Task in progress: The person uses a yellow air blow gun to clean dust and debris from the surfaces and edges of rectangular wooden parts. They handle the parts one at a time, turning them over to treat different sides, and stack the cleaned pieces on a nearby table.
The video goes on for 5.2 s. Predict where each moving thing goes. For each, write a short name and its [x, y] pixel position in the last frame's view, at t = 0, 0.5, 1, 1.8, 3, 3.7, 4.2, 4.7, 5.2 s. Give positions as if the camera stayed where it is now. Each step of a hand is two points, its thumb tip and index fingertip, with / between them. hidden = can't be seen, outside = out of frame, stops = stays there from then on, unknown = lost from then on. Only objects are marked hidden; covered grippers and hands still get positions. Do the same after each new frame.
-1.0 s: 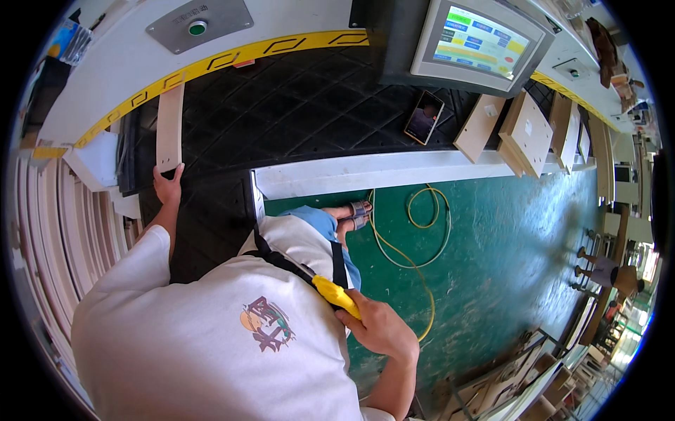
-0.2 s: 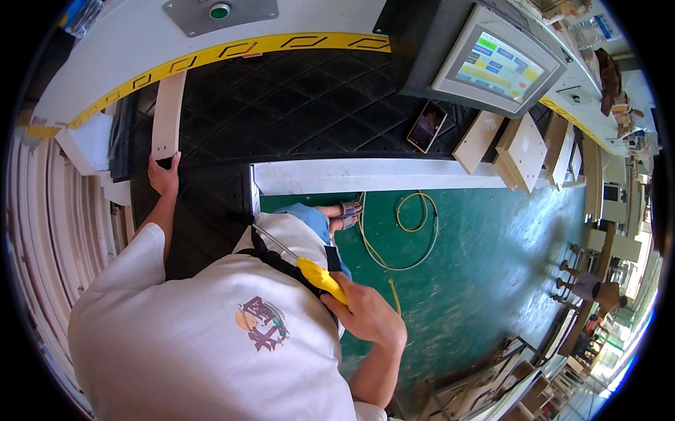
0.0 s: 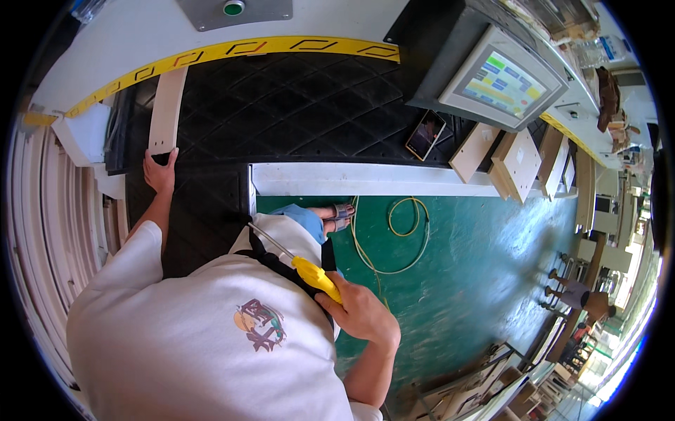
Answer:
long narrow wooden board: [167, 105] [166, 108] [165, 109] [166, 111] [204, 109] [258, 130] [259, 128] [259, 129] [293, 144]
yellow air blow gun: [309, 273] [303, 268] [322, 270] [305, 249] [278, 211] [344, 145] [339, 155] [315, 234] [394, 249]
left hand: [174, 150]/[145, 150] [175, 153]/[146, 156] [175, 153]/[146, 156] [175, 154]/[145, 156] [205, 164]/[184, 150] [217, 194]/[209, 160] [221, 189]/[212, 155] [252, 159]/[246, 122] [274, 137]/[295, 151]
right hand: [319, 295]/[323, 278] [312, 290]/[318, 272] [333, 286]/[344, 270] [312, 273]/[319, 255] [292, 235]/[300, 220] [352, 174]/[362, 162] [345, 182]/[355, 174] [331, 244]/[337, 230] [380, 273]/[379, 263]

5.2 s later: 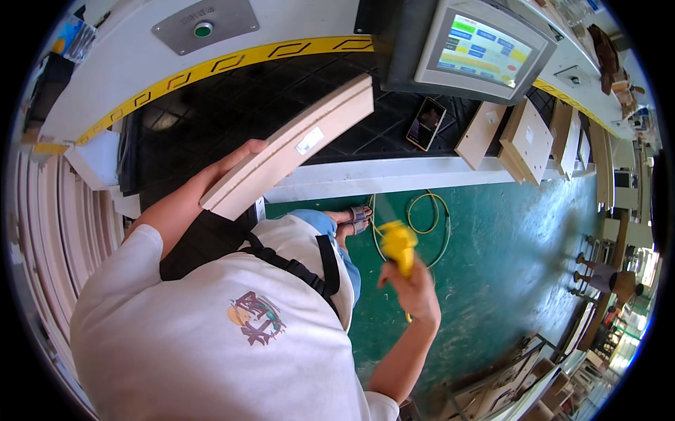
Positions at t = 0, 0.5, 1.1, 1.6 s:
long narrow wooden board: [288, 148] [324, 167] [339, 170] [447, 199]
yellow air blow gun: [398, 243] [398, 285] [393, 301] [414, 291]
left hand: [267, 143]/[292, 156] [291, 142]/[338, 161] [311, 150]/[351, 167] [445, 194]/[449, 209]
right hand: [385, 269]/[384, 260] [379, 306]/[379, 282] [374, 321]/[374, 298] [397, 280]/[404, 257]

